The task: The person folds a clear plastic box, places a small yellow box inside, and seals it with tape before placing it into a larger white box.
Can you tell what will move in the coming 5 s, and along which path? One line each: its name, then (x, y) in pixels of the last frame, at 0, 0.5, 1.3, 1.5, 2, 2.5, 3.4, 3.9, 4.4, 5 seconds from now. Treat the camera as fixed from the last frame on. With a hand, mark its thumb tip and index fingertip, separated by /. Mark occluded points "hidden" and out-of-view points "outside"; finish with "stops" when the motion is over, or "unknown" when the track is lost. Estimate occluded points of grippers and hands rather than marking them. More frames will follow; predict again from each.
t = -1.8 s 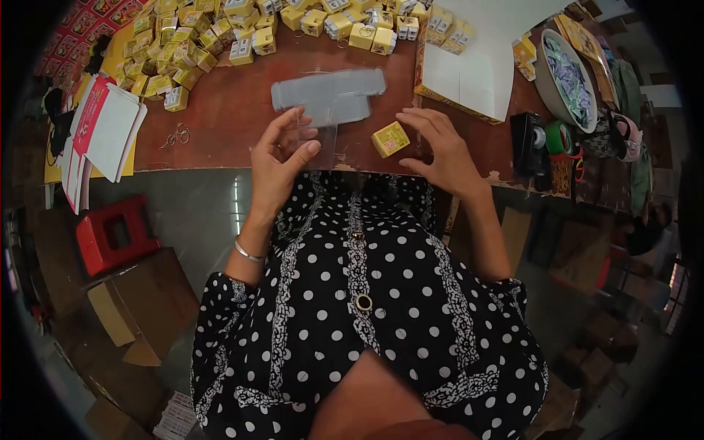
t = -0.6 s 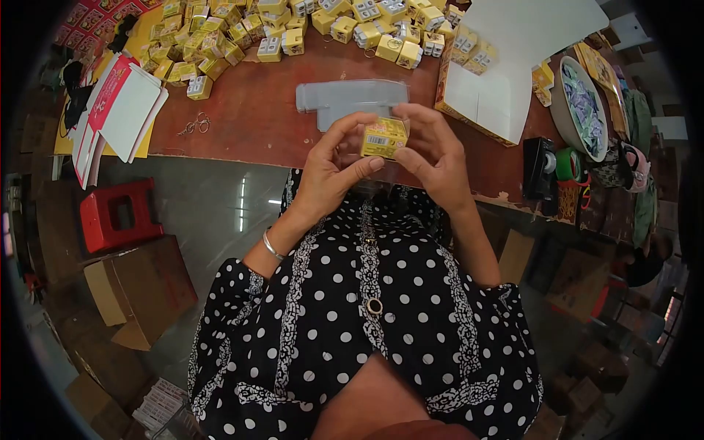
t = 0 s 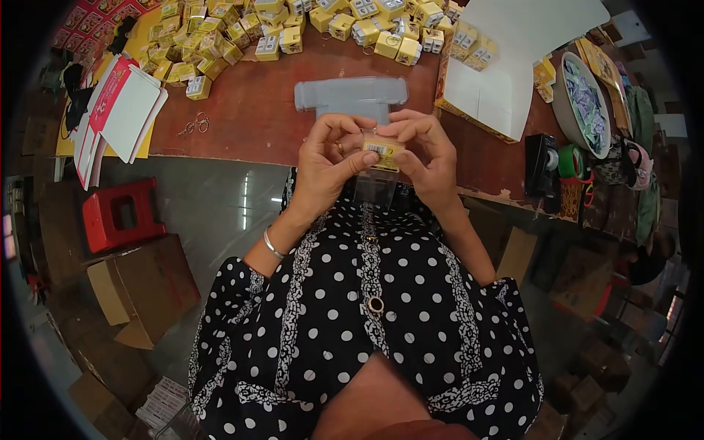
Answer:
clear plastic box: (377, 170) (378, 173) (380, 172) (380, 173) (384, 183) (387, 191) (388, 193) stops
small yellow printed box: (382, 152) (384, 157) (384, 156) (384, 156) (389, 168) (393, 174) (395, 176) stops
left hand: (372, 154)/(365, 131) (382, 165)/(378, 127) (382, 161)/(381, 126) (381, 161)/(376, 118) (386, 169)/(376, 124) (390, 176)/(385, 135) (392, 174)/(392, 147) (390, 174)/(392, 149) (390, 183)/(392, 150) (389, 177)/(392, 153)
right hand: (392, 146)/(403, 141) (392, 142)/(394, 137) (396, 136)/(395, 137) (394, 134)/(395, 135) (395, 157)/(396, 154) (400, 146)/(397, 150) (401, 152)/(402, 156) (402, 156)/(403, 158) (409, 151)/(408, 156) (402, 158)/(404, 159)

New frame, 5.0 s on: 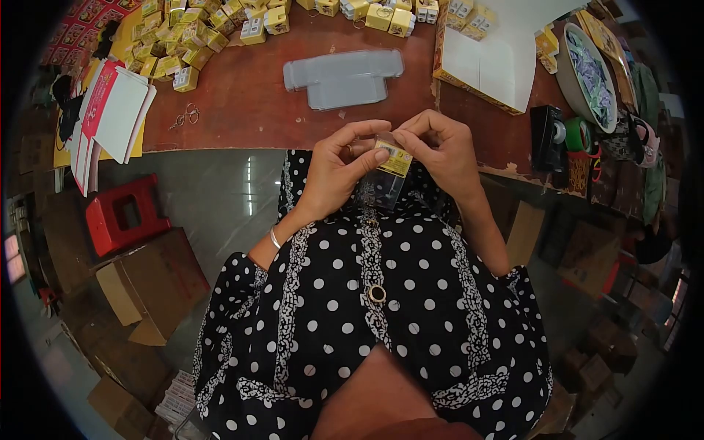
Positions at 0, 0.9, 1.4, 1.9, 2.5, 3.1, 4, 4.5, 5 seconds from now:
clear plastic box: (386, 176) (392, 159) (345, 146) (303, 119) (304, 127) (324, 131) (327, 116) (348, 119) (353, 119)
small yellow printed box: (393, 158) (375, 158) (339, 158) (304, 131) (304, 138) (323, 142) (326, 124) (346, 129) (354, 139)
yellow cube keychain: (380, 18) (380, 18) (379, 16) (359, 7) (395, 84) (385, 105) (390, 55) (354, 81) (353, 109)
left hand: (386, 154)/(389, 128) (379, 176)/(371, 105) (348, 160)/(350, 119) (303, 128)/(301, 94) (283, 135)/(303, 77) (308, 141)/(321, 87) (340, 129)/(317, 86) (357, 135)/(334, 83) (360, 133)/(336, 82)
right hand: (399, 133)/(402, 134) (404, 169)/(399, 141) (393, 22)/(400, 9) (384, 17)/outside (404, 72)/(374, 51) (397, 110)/(372, 78) (409, 81)/(420, 32) (380, 94)/(380, 60) (377, 106)/(370, 80)

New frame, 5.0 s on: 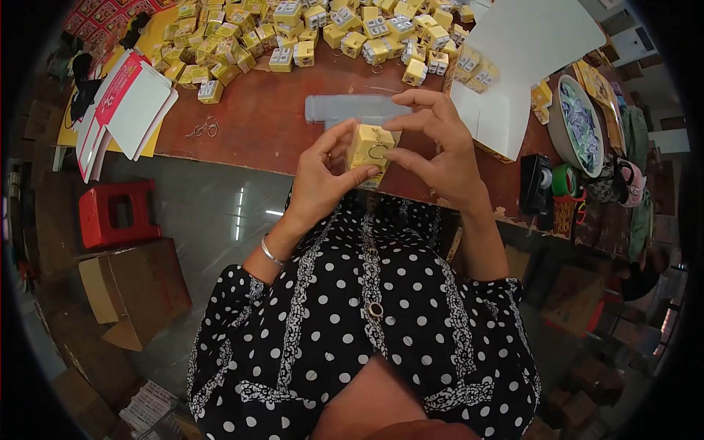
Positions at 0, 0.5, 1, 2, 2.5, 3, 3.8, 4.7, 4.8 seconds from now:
clear plastic box: (370, 156) (374, 155) (376, 157) (382, 228) (383, 233) (381, 231) (410, 204) stops
small yellow printed box: (368, 174) (369, 172) (375, 178) (380, 242) (381, 244) (380, 242) (405, 220) stops
yellow cube keychain: (372, 147) (377, 150) (377, 148) (383, 221) (384, 227) (382, 225) (413, 196) (417, 200) (418, 198)
left hand: (376, 169)/(358, 121) (381, 175)/(362, 123) (381, 170)/(356, 109) (377, 216)/(378, 205) (383, 213)/(384, 207) (372, 226)/(379, 215) (401, 201)/(406, 189) (405, 202)/(410, 190) (407, 200)/(411, 187)
right hand: (395, 147)/(393, 125) (399, 132)/(400, 131) (405, 140)/(399, 114) (396, 219)/(403, 212) (396, 211)/(399, 205) (394, 223)/(396, 217) (551, 202)/(547, 204) (541, 217)/(539, 216) (543, 217)/(541, 217)

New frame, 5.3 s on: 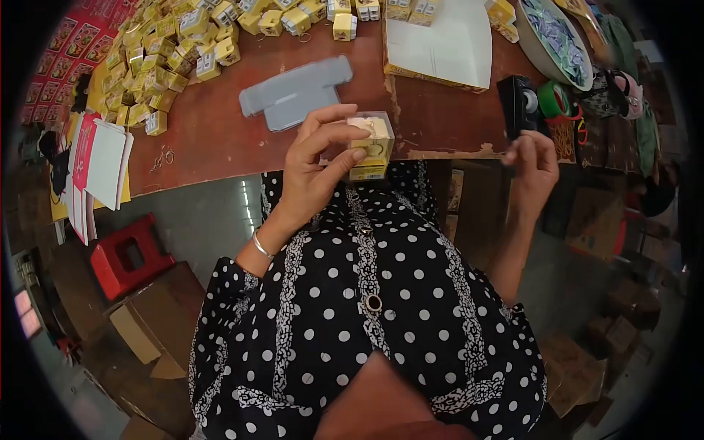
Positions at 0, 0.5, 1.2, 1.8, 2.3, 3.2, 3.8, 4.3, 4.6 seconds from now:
clear plastic box: (370, 145) (367, 127) (371, 141) (396, 170) (400, 168) (408, 167) (390, 134) (389, 134) (392, 144)
small yellow printed box: (368, 168) (370, 166) (373, 164) (405, 160) (408, 161) (416, 156) (399, 129) (394, 128) (394, 134)
yellow cube keychain: (371, 136) (369, 122) (369, 132) (383, 184) (391, 183) (398, 185) (372, 143) (372, 147) (393, 167)
left hand: (360, 154)/(364, 134) (361, 149)/(365, 132) (365, 152)/(363, 129) (391, 182)/(399, 146) (393, 183)/(396, 147) (406, 178)/(409, 139) (383, 160)/(379, 115) (380, 159)/(372, 114) (392, 165)/(379, 122)
right hand: (525, 138)/(522, 131) (388, 141)/(380, 130) (385, 139)/(382, 117) (429, 170)/(435, 114) (536, 128)/(533, 132) (536, 145)/(534, 145) (425, 151)/(419, 144) (418, 140)/(424, 121) (410, 144)/(409, 126)

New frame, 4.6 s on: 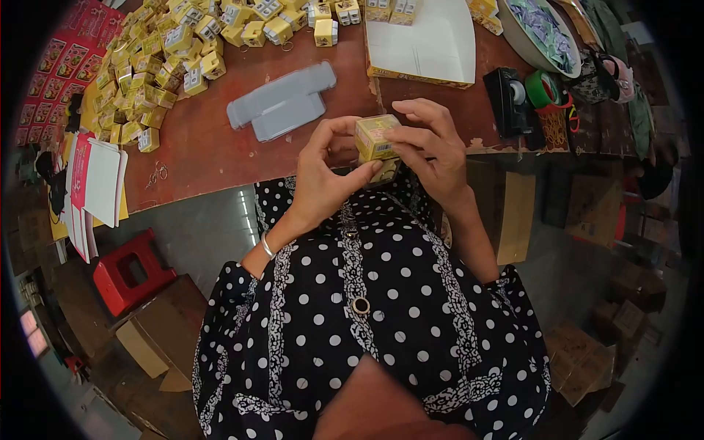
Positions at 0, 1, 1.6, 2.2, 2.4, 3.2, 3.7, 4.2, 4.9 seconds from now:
clear plastic box: (377, 146) (462, 25) (428, 7) stops
small yellow printed box: (377, 136) (467, 18) (430, 0) outside stops
yellow cube keychain: (381, 169) (455, 34) (425, 16) (418, 16) stops
clear plastic box: hidden hidden (276, 96) (286, 91) (281, 95) (304, 125) (290, 145) (262, 152) (202, 171)
left hand: (378, 168)/(362, 126) (365, 118)/(351, 66) (363, 79)/(352, 31) (269, 88)/(262, 79) (263, 100)/(260, 94) (300, 158)/(276, 118) (283, 134)/(258, 99) (257, 149)/(234, 108) (197, 176)/(178, 154)
right hand: (395, 146)/(392, 127) (466, 39)/(478, 27) (441, 27)/(449, 12) (368, 69)/(362, 47) (327, 90)/(317, 66) (347, 89)/(335, 73) (294, 136)/(304, 73) (290, 67)/(288, 37) (152, 74)/(146, 64)

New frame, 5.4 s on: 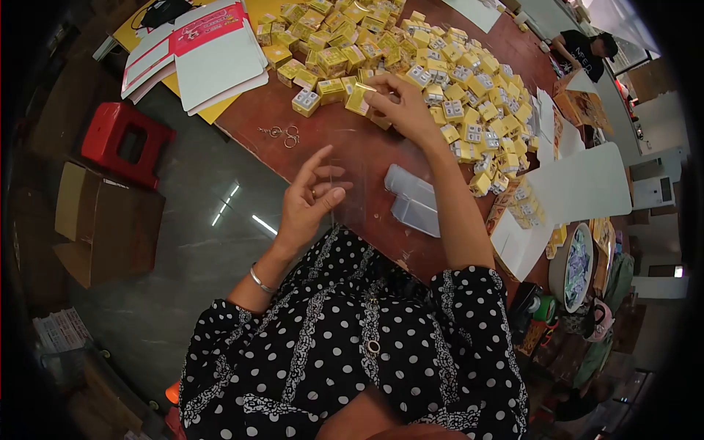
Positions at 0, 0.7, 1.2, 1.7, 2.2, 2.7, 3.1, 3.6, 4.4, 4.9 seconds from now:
clear plastic box: (347, 185) (397, 227) (418, 247) (423, 250) (426, 263) (432, 264) (433, 266) (429, 266) (414, 243) (410, 230)
small yellow printed box: (362, 99) (440, 216) (456, 207) (431, 232) (431, 246) (440, 247) (440, 252) (435, 249) (401, 242) (401, 233)
left hand: (343, 191)/(330, 149) (392, 223)/(389, 177) (415, 246)/(419, 194) (420, 248)/(424, 200) (422, 255)/(429, 229) (433, 258)/(433, 221) (433, 262)/(437, 222) (430, 258)/(436, 233) (410, 255)/(418, 225) (408, 242)/(415, 212)
right hand: (366, 94)/(366, 88) (446, 212)/(461, 196) (459, 222)/(474, 197) (441, 235)/(443, 216) (439, 249)/(443, 229) (442, 252)/(450, 244) (452, 245)/(455, 240) (444, 253)/(449, 242) (474, 190)/(487, 177) (483, 201)/(496, 181)

